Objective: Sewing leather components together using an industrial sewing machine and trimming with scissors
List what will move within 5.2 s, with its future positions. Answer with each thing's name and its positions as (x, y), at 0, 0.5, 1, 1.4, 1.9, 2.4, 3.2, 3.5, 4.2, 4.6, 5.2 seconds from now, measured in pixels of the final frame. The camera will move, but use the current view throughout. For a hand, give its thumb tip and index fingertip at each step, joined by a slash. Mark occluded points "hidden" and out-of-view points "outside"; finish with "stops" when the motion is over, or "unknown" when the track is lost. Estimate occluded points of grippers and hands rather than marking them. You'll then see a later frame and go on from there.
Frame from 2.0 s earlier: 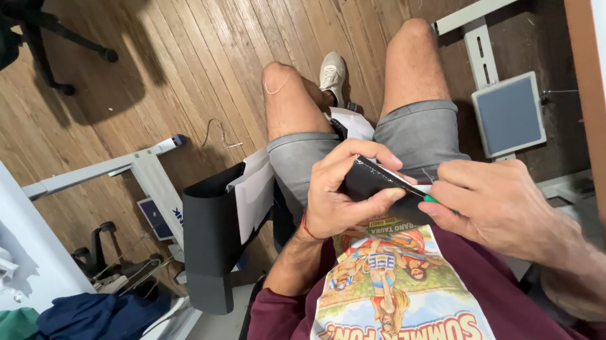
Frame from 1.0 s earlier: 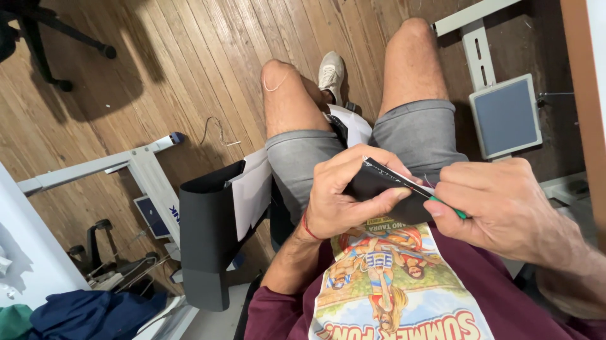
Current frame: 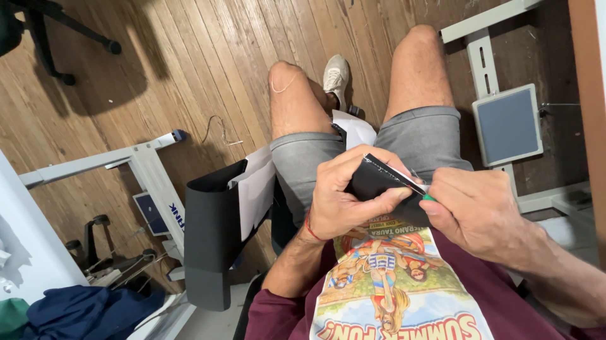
black leather piece with white lining: (388, 186) (389, 186) (390, 186) (390, 183) (392, 183) (393, 184) (402, 173) (404, 176) (397, 182) (394, 192) (391, 197)
green-handled seam ripper: (428, 196) (430, 197) (430, 196) (430, 195) (431, 192) (428, 188) (512, 157) (512, 136) (460, 202) (439, 211) (432, 213)
left hand: (409, 188)/(406, 181) (411, 190)/(410, 181) (413, 191)/(412, 180) (415, 190)/(414, 178) (418, 189)/(418, 174) (419, 190)/(417, 173) (420, 197)/(412, 172) (423, 190)/(418, 170) (417, 193)/(409, 175) (416, 209)/(412, 191) (412, 221)/(411, 199)
right hand: (430, 207)/(445, 211) (433, 211)/(448, 211) (432, 211)/(447, 212) (434, 210)/(451, 211) (431, 205)/(452, 208) (428, 200)/(449, 203) (429, 178)/(498, 175) (432, 176)/(493, 158) (469, 208)/(468, 213) (437, 215)/(468, 213) (431, 221)/(445, 211)

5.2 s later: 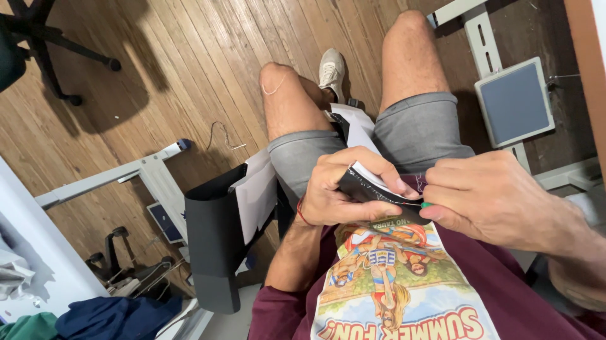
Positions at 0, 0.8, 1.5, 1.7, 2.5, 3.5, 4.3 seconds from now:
black leather piece with white lining: (379, 193) (384, 189) (390, 170) (391, 170) (379, 171) (367, 172) (372, 173)
green-handled seam ripper: (425, 205) (424, 204) (498, 169) (508, 150) (439, 189) (422, 182) (423, 184)
left hand: (401, 215)/(398, 193) (413, 206)/(412, 185) (414, 186)/(405, 160) (415, 183)/(410, 163) (402, 177)/(393, 158) (396, 182)/(386, 163) (400, 184)/(390, 165)
right hand: (424, 213)/(439, 201) (425, 218)/(434, 210) (420, 180)/(500, 191) (420, 169)/(460, 177) (437, 188)/(474, 199) (421, 188)/(447, 188) (424, 189)/(451, 191)

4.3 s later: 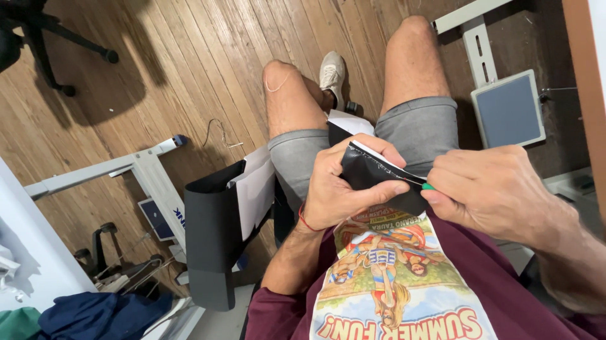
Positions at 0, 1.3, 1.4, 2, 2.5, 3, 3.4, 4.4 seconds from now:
black leather piece with white lining: (379, 174) (385, 175) (385, 169) (402, 138) (376, 131) (362, 137) (387, 157) (419, 192)
green-handled seam ripper: (427, 187) (420, 174) (441, 160) (514, 107) (468, 74) (450, 53) (400, 91) (409, 89)
left hand: (406, 185)/(397, 166) (416, 186)/(404, 165) (403, 174)/(389, 158) (386, 197)/(383, 160) (385, 218)/(390, 169) (345, 217)/(351, 189) (403, 184)/(383, 139) (400, 218)/(393, 201)
right hand: (428, 192)/(454, 195) (426, 183)/(442, 192) (447, 166)/(432, 164) (428, 134)/(486, 125) (409, 141)/(441, 89) (392, 114)/(430, 84) (386, 155)/(405, 113) (411, 176)/(423, 116)

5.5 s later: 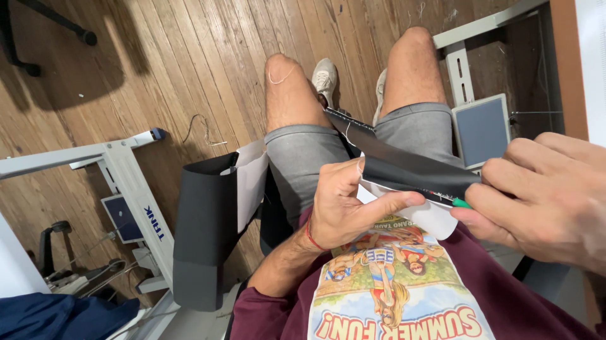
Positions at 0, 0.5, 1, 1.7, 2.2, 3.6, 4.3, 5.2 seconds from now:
black leather piece with white lining: (405, 173) (403, 166) (401, 166) (399, 164) (400, 162) (394, 160) stops
green-handled seam ripper: (458, 202) (445, 194) (441, 197) (436, 196) (434, 194) (424, 190) (427, 192) (423, 186)
left hand: (419, 202)/(401, 190) (415, 199)/(386, 196) (413, 198)/(361, 199) (407, 200)/(366, 197) (409, 196)/(352, 196) (403, 194)/(338, 185) (408, 199)/(341, 183) (403, 198)/(346, 191)
right hand: (450, 219)/(504, 199) (433, 210)/(466, 187) (447, 206)/(466, 203) (430, 209)/(468, 199) (438, 202)/(464, 202) (426, 200)/(450, 199) (431, 202)/(458, 205) (435, 192)/(450, 201)

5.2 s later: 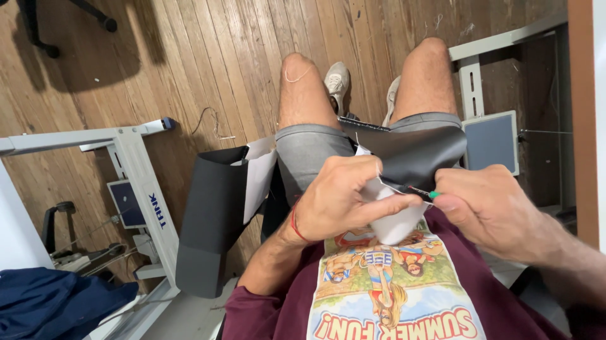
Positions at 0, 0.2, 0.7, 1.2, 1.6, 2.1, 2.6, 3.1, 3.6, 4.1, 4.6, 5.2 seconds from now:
black leather piece with white lining: (409, 166) (410, 164) (410, 167) (412, 164) (409, 165) (408, 160) (405, 162) (409, 155) (411, 155) (405, 161) (404, 159) (402, 151)
green-handled seam ripper: (433, 195) (433, 195) (433, 196) (435, 196) (429, 198) (429, 194) (423, 196) (423, 189) (422, 185) (421, 188) stops
left hand: (413, 205)/(358, 194) (413, 203)/(367, 194) (411, 202)/(354, 192) (412, 201)/(393, 192) (410, 200)/(373, 196) (410, 198)/(371, 193) (408, 197)/(352, 185) (406, 189)/(372, 185) (402, 184)/(378, 172) (392, 184)/(370, 182) (400, 185)/(377, 180) (400, 194)/(374, 188)
right hand: (445, 202)/(459, 212) (444, 205)/(453, 209) (437, 207)/(459, 210) (451, 200)/(465, 214) (428, 212)/(453, 210) (437, 208)/(447, 206) (421, 209)/(443, 207) (429, 204)/(442, 201) (424, 200)/(439, 195) (426, 197)/(445, 200) (429, 201)/(447, 199) (435, 196)/(454, 206)

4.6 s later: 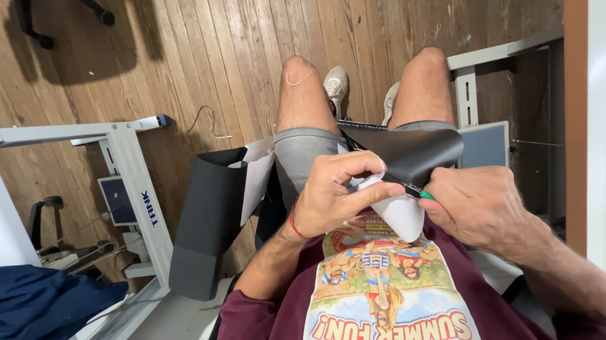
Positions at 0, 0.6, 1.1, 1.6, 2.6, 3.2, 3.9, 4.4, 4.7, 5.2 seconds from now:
black leather piece with white lining: (405, 164) (405, 157) (405, 164) (403, 170) (407, 159) (408, 153) (417, 173) (428, 167) (417, 185) (415, 183)
green-handled seam ripper: (425, 195) (423, 195) (420, 197) (429, 200) (421, 189) (422, 183) (529, 129) (537, 128) (451, 119) (468, 123)
left hand: (401, 190)/(378, 185) (402, 199)/(376, 192) (403, 199)/(380, 189) (400, 199)/(373, 190) (411, 195)/(392, 185) (416, 191)/(394, 184) (406, 178)/(402, 171) (404, 173)/(389, 172) (434, 197)/(409, 182) (420, 158)/(429, 155)
right hand: (428, 206)/(445, 205) (434, 202)/(451, 212) (422, 207)/(441, 206) (432, 209)/(454, 213) (430, 197)/(445, 206) (431, 193)/(436, 200) (509, 134)/(505, 149) (499, 182)/(514, 151) (431, 196)/(439, 142) (415, 177)/(464, 150)

